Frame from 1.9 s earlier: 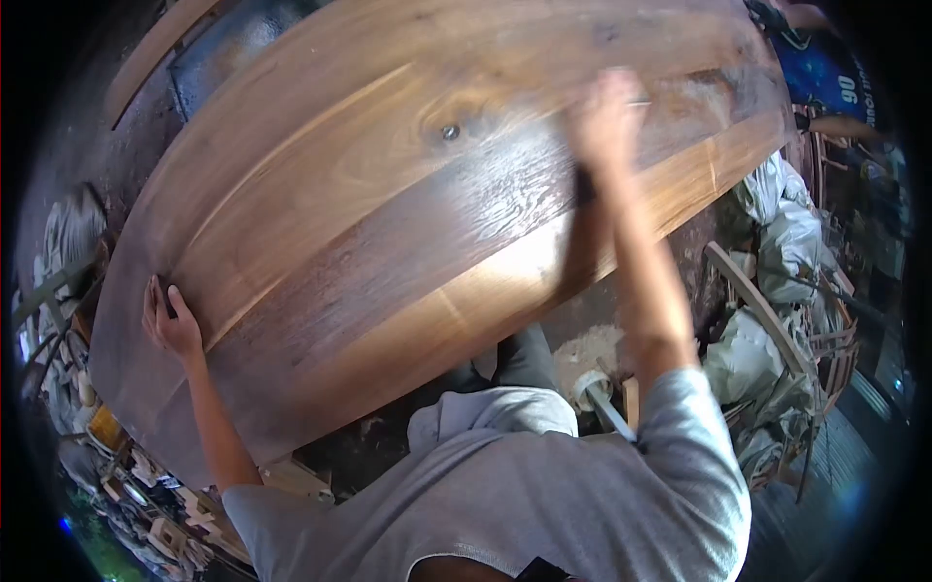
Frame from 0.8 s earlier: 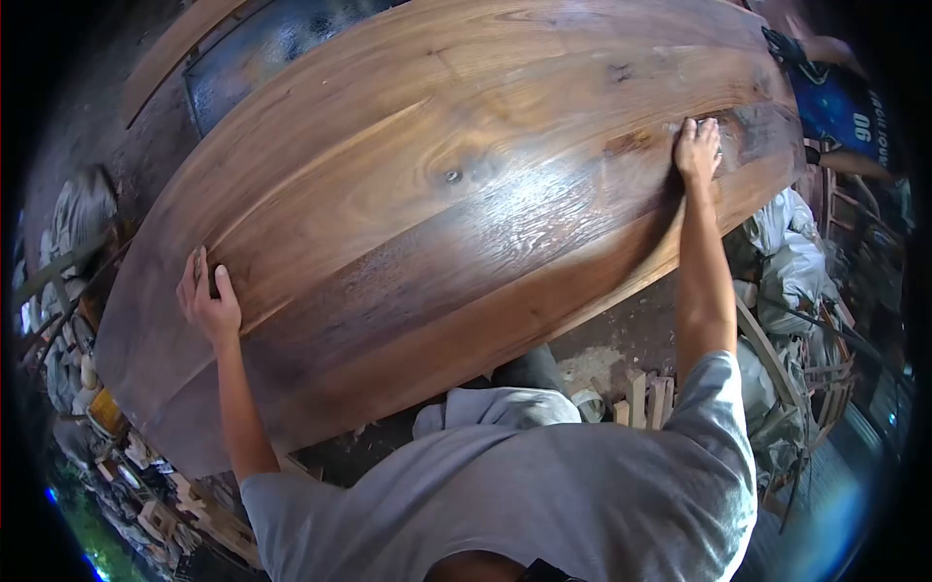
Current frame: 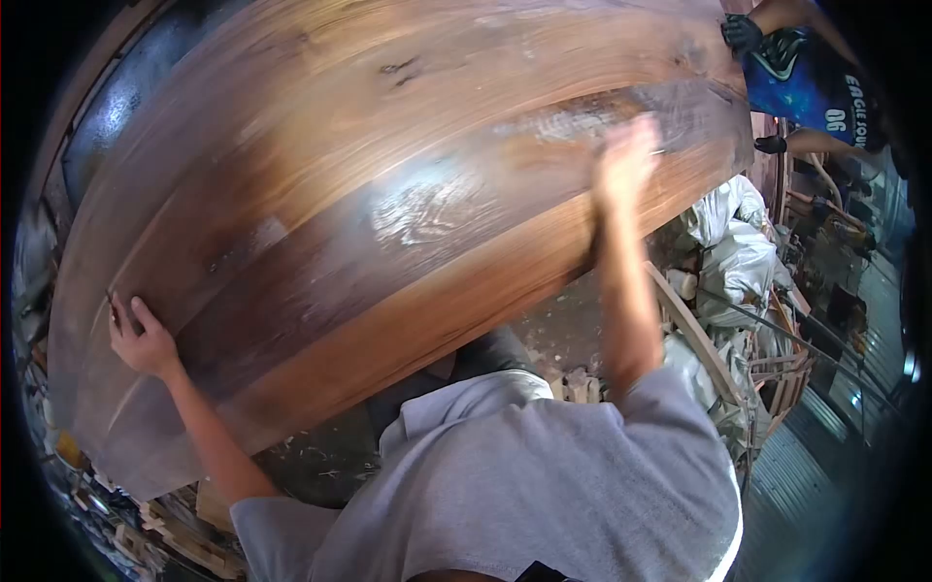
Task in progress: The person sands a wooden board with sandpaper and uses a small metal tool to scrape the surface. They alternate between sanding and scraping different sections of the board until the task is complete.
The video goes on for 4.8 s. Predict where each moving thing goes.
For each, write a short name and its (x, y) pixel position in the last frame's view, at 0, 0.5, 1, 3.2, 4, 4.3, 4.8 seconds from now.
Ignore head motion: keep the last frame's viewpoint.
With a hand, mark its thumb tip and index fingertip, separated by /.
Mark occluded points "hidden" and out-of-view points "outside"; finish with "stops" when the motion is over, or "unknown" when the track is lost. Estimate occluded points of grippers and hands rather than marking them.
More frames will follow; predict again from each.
folded gray-green sandpaper: (641, 128) (661, 109) (677, 93) hidden (671, 119) (705, 97) (712, 94)
small flat metal scraper: (118, 311) (124, 305) (124, 302) (252, 164) (236, 175) (234, 180) (251, 166)
left hand: (134, 298)/(116, 291) (136, 295)/(121, 282) (136, 296)/(121, 292) (289, 151)/(250, 162) (276, 157)/(235, 171) (271, 167)/(235, 182) (288, 151)/(249, 159)
right hand: (606, 139)/(632, 124) (678, 123)/(695, 121) (651, 104)/(670, 84) (700, 142)/(713, 121) (671, 150)/(677, 117) (693, 124)/(694, 98) (698, 118)/(707, 92)

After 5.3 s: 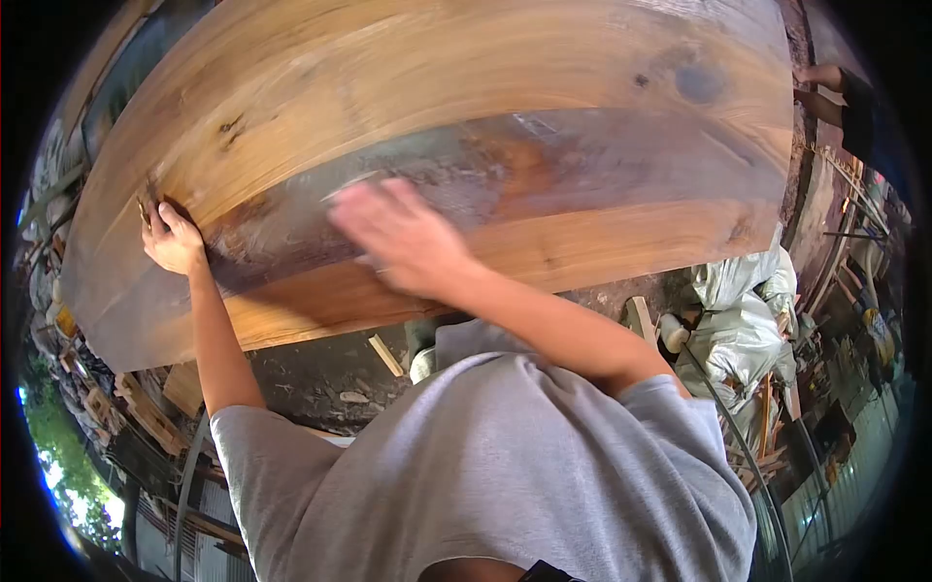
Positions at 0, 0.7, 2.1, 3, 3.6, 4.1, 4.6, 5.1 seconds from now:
folded gray-green sandpaper: (364, 189) (513, 112) (456, 52) (397, 5) (150, 201) (109, 280) (187, 186) (84, 289)
small flat metal scraper: (147, 212) (145, 216) (146, 217) (148, 218) (137, 335) (133, 334) (131, 330) (128, 340)
left hand: (164, 203)/(151, 202) (162, 204)/(151, 205) (161, 200)/(148, 206) (157, 211)/(146, 205) (139, 327)/(131, 323) (139, 337)/(134, 333) (136, 337)/(130, 331) (131, 347)/(127, 340)
right hand: (371, 256)/(348, 207) (505, 167)/(523, 106) (455, 121)/(463, 52) (389, 72)/(389, 11) (293, 105)/(304, 65) (123, 301)/(109, 278) (186, 202)/(187, 164) (97, 309)/(86, 292)

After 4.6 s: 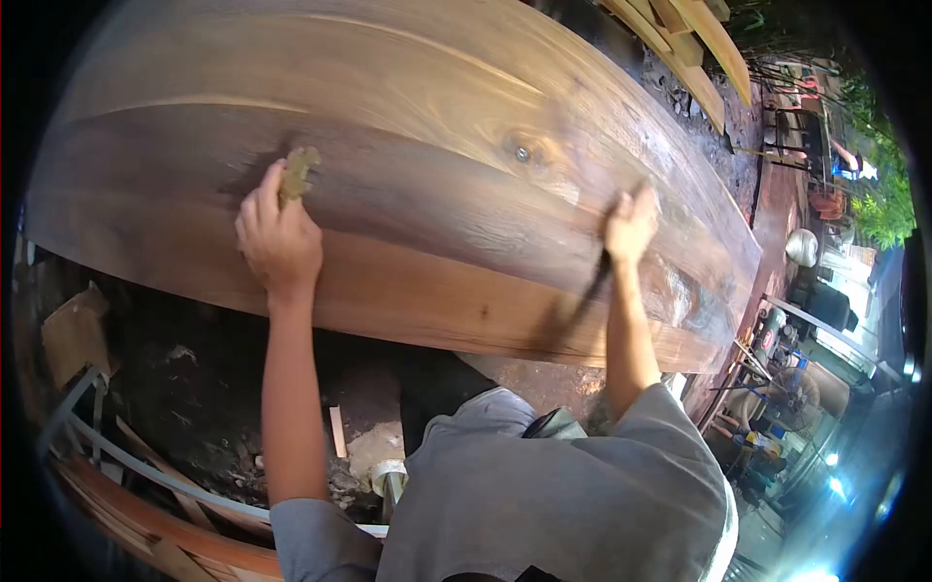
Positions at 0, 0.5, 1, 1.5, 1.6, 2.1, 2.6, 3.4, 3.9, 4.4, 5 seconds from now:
folded gray-green sandpaper: (641, 195) (254, 12) (483, 73) (152, 35) (257, 28) hidden (181, 38) hidden hidden hidden hidden
small flat metal scraper: (297, 175) (214, 182) (91, 178) hidden hidden hidden hidden hidden hidden hidden hidden
left hand: (290, 196)/(293, 173) (208, 202)/(210, 182) (91, 188)/(94, 172) unknown
right hand: (620, 195)/(647, 184) (216, 65)/(241, 21) (437, 88)/(487, 67) (124, 80)/(149, 40) (222, 61)/(261, 25) unknown

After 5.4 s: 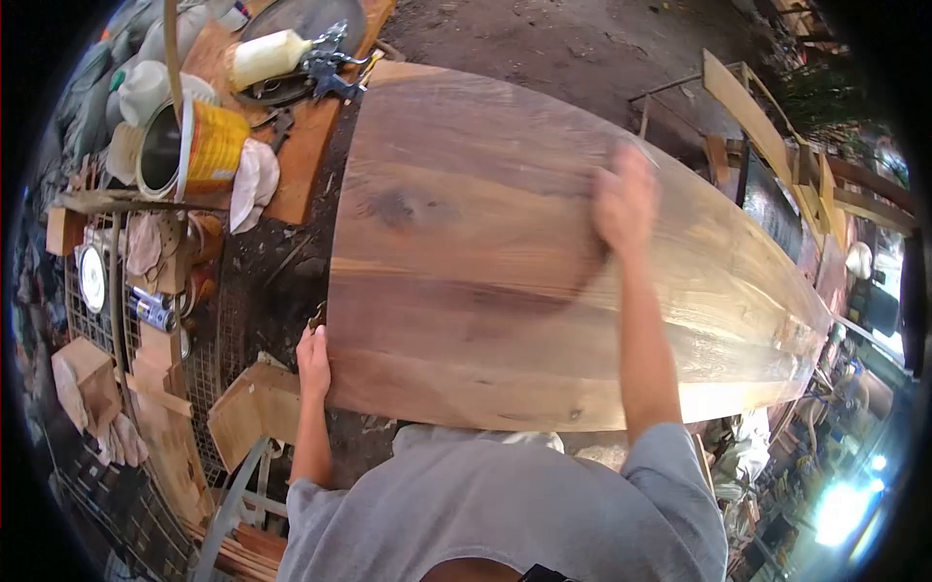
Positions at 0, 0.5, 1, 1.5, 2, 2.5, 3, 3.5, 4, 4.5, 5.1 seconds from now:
folded gray-green sandpaper: (633, 153) (444, 62) (632, 130) (577, 98) (503, 75) (424, 61) (570, 145) (670, 237) hidden hidden (774, 257)
small flat metal scraper: (316, 319) (317, 317) (317, 317) (318, 319) (319, 319) (319, 319) (429, 315) (595, 307) (706, 303) stops
left hand: (319, 330)/(332, 338) (318, 328)/(330, 333) (319, 328)/(330, 329) (320, 331)/(330, 335) (319, 332)/(327, 326) (319, 330)/(328, 325) (315, 329)/(329, 325) (599, 303)/(604, 285) (703, 306)/(708, 295) (699, 305)/(702, 291) (697, 310)/(701, 294)
right hand: (603, 176)/(626, 150) (409, 98)/(435, 56) (603, 149)/(626, 128) (558, 127)/(570, 95) (343, 82)/(355, 57) (396, 95)/(409, 60) (713, 264)/(728, 258) (649, 272)/(666, 241) (785, 311)/(791, 307) (784, 277)/(787, 266) (764, 281)/(771, 260)

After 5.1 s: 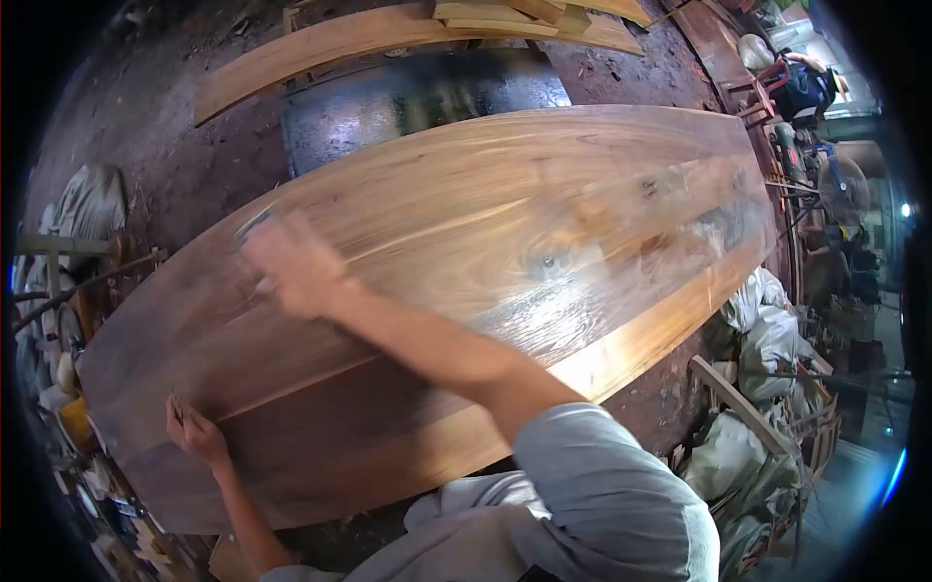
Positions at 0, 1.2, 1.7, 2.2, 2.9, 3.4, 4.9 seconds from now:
folded gray-green sandpaper: (258, 226) hidden hidden (470, 113) (524, 101) (664, 103) (726, 138)
small flat metal scraper: (178, 410) (347, 294) (348, 289) (389, 271) (495, 212) (490, 218) (632, 244)
left hand: (189, 409)/(180, 395) (362, 303)/(350, 295) (365, 296)/(353, 289) (409, 271)/(393, 264) (510, 222)/(493, 209) (500, 222)/(486, 204) (639, 240)/(620, 241)
right hand: (272, 274)/(260, 234) (540, 139)/(549, 110) (596, 135)/(603, 113) (456, 147)/(454, 112) (530, 136)/(520, 104) (654, 127)/(658, 107) (733, 145)/(735, 133)

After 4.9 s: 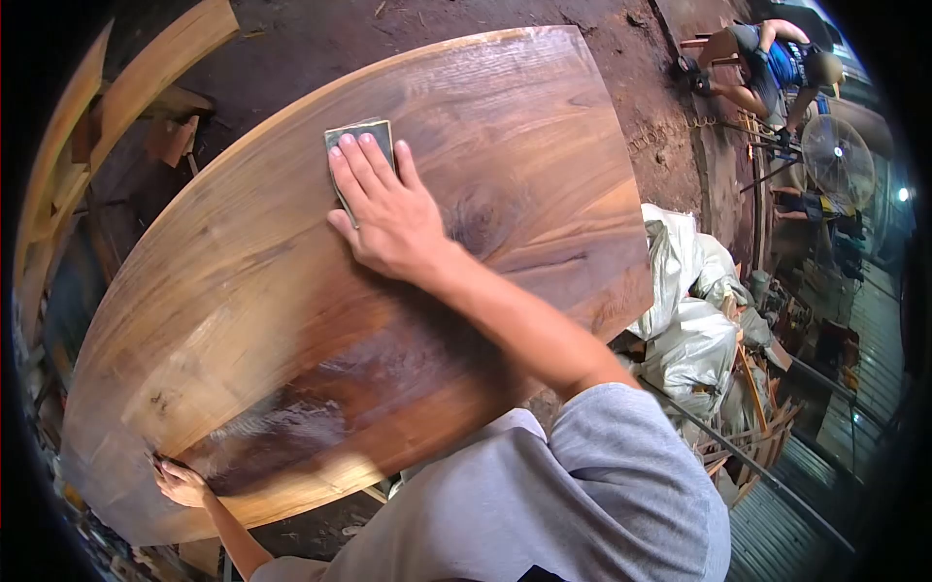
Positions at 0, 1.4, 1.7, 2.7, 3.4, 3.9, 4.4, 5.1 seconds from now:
folded gray-green sandpaper: (360, 148) (447, 160) (443, 159) (456, 140) (243, 164) (378, 128) (483, 115) (568, 37)
right hand: (407, 150)/(432, 102) (497, 188)/(512, 139) (444, 234)/(420, 145) (473, 189)/(439, 141) (248, 231)/(237, 178) (366, 165)/(383, 111) (467, 142)/(495, 102) (535, 49)/(549, 32)

